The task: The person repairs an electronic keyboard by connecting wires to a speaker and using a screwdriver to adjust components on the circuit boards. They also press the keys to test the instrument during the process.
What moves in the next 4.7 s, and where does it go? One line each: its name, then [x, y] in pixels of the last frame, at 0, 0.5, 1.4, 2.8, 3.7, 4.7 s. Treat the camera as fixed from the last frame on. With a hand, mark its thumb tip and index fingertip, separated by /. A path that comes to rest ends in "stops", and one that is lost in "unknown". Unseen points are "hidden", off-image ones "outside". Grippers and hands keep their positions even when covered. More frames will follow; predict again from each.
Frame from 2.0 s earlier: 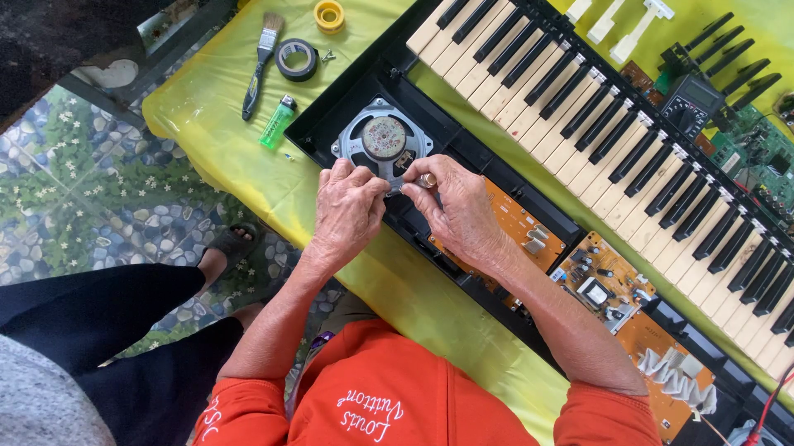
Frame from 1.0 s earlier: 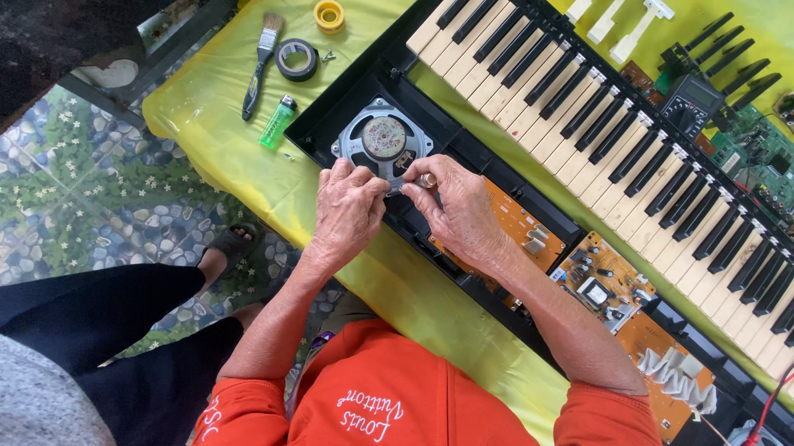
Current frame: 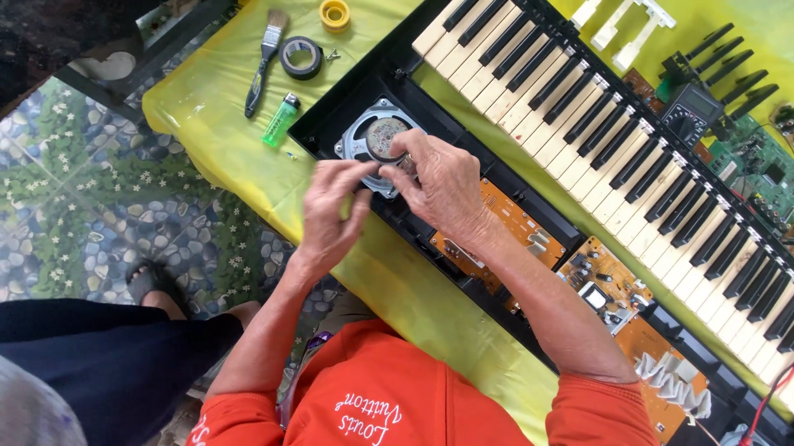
clear-handled tester screwdriver: [399, 162] [388, 180] [432, 185] [451, 131] stops
left hand: [362, 191]/[373, 169] [360, 231]/[360, 226] [409, 177]/[414, 169] [420, 197]/[424, 198] stops
right hand: [382, 172]/[394, 160] [374, 186]/[378, 177] [406, 189]/[409, 174] [439, 147]/[440, 148] stops

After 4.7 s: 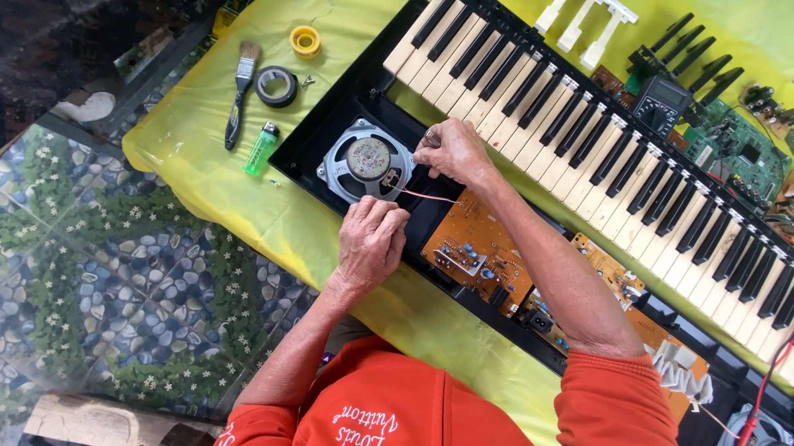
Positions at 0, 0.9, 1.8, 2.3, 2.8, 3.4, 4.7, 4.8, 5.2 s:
clear-handled tester screwdriver: [429, 141] [460, 158] [458, 149] [440, 145] [456, 143] [458, 158] [445, 165] stops
left hand: [404, 219]/[407, 216] [413, 155]/[416, 151] [419, 149]/[419, 152] [419, 150]/[418, 150] [416, 146]/[415, 149] [420, 142]/[416, 153] [412, 156]/[413, 161] stops
right hand: [417, 159]/[416, 158] [455, 160]/[453, 153] [441, 149]/[446, 137] [434, 149]/[436, 139] [465, 142]/[466, 134] [459, 159]/[464, 153] [446, 171]/[449, 167] stops

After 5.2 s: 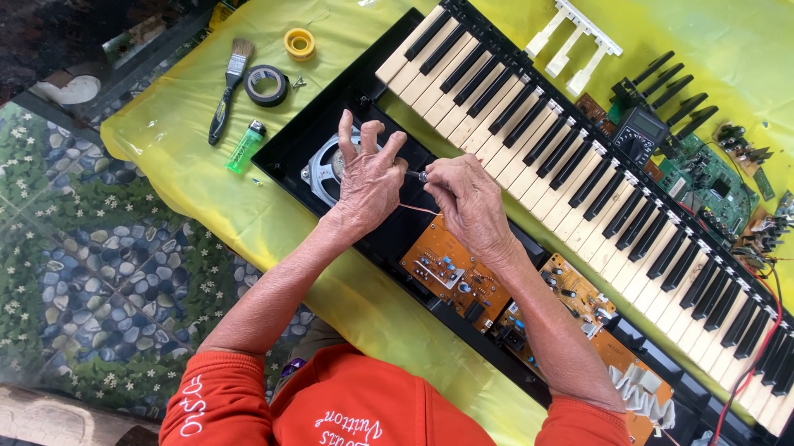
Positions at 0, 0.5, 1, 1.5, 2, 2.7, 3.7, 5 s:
clear-handled tester screwdriver: [424, 176] [421, 173] [414, 161] [410, 157] [414, 152] [418, 156] [411, 152] [430, 165]
right hand: [424, 185]/[426, 180] [421, 178]/[426, 173] [414, 167]/[416, 158] [406, 161]/[410, 155] [410, 158]/[414, 146] [417, 158]/[418, 151] [410, 160]/[414, 151] [420, 168]/[429, 158]

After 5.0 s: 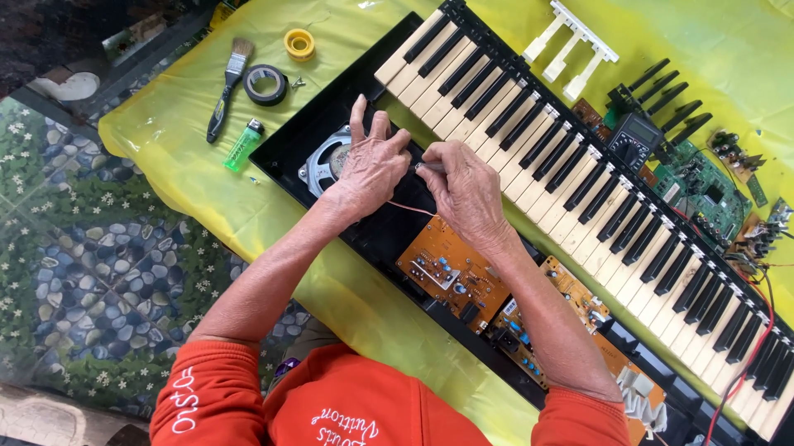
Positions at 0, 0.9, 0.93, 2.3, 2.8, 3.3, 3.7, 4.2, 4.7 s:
clear-handled tester screwdriver: [428, 166] [427, 168] [427, 168] [426, 163] [435, 161] [423, 165] [421, 166] [414, 169] [403, 155]
right hand: [418, 169]/[427, 159] [421, 170]/[427, 160] [421, 170]/[427, 160] [423, 163]/[431, 151] [435, 161]/[444, 148] [420, 165]/[424, 154] [417, 165]/[421, 154] [415, 172]/[414, 161] [401, 145]/[408, 126]

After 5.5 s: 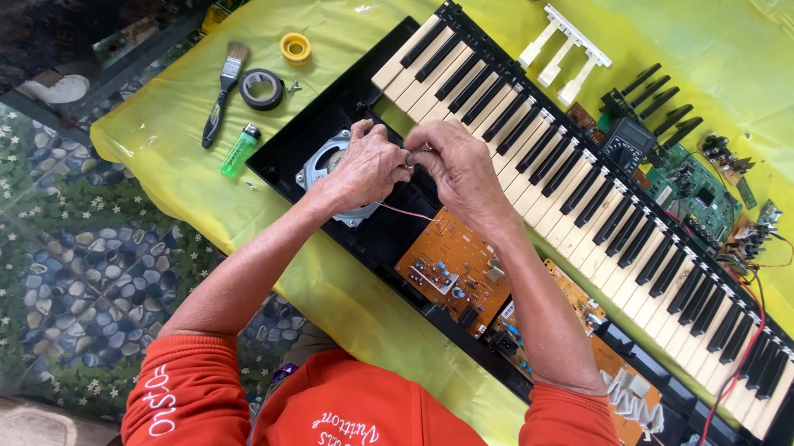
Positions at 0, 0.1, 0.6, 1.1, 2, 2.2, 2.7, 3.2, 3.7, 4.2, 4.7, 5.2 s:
clear-handled tester screwdriver: [412, 159] [412, 158] [423, 151] [431, 150] [425, 155] [432, 155] [578, 230] [554, 327] [553, 330] [559, 334] [636, 390] outside
left hand: [411, 181]/[399, 175] [411, 181]/[399, 169] [416, 180]/[402, 169] [426, 179]/[404, 168] [416, 176]/[403, 170] [418, 184]/[410, 166] [436, 218]/[434, 207] [436, 284]/[439, 275] [432, 288]/[440, 276] [443, 289]/[450, 277] [448, 291]/[452, 282] [503, 303]/[496, 283]
right hand: [407, 152]/[408, 147] [407, 152]/[415, 142] [417, 149]/[424, 137] [407, 151]/[424, 132] [409, 162]/[414, 146] [417, 157]/[423, 144] [581, 229]/[599, 215] [547, 333]/[559, 323] [558, 330]/[577, 323] [557, 336]/[575, 333] [688, 404]/[691, 382] outside

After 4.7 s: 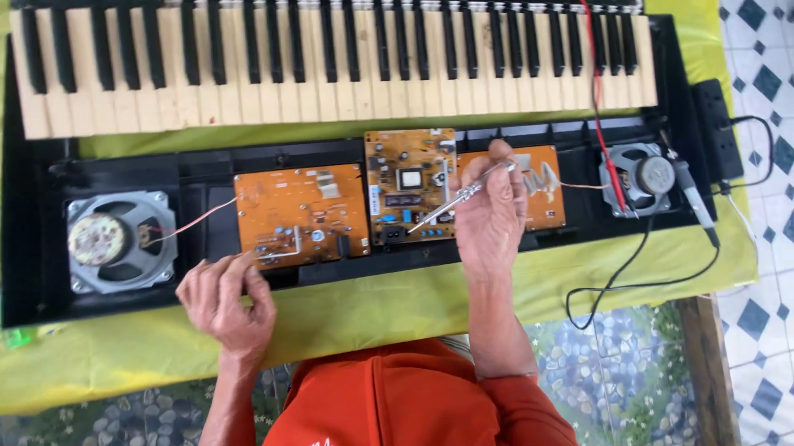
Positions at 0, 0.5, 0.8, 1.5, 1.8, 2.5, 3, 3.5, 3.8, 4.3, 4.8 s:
clear-handled tester screwdriver: [462, 196] [682, 276] [705, 316] [636, 307] [483, 254] [295, 174] [264, 189] [271, 194] [270, 194] [267, 198] [296, 188]
left hand: [251, 269]/[252, 256] [290, 239]/[278, 224] [297, 236]/[277, 223] [287, 243]/[283, 226] [283, 245]/[283, 231] [232, 190]/[230, 184] [245, 190]/[242, 187] [256, 197]/[249, 192] [253, 196]/[245, 194] [248, 196]/[243, 195] [242, 195]/[239, 194]
right hand: [500, 170]/[496, 146] [714, 249]/[719, 247] [745, 292]/[750, 288] [676, 284]/[676, 274] [481, 270]/[472, 235] [308, 178]/[305, 166] [271, 193]/[263, 179] [279, 197]/[272, 186] [279, 195]/[272, 185] [274, 201]/[269, 191] [301, 174]/[305, 173]

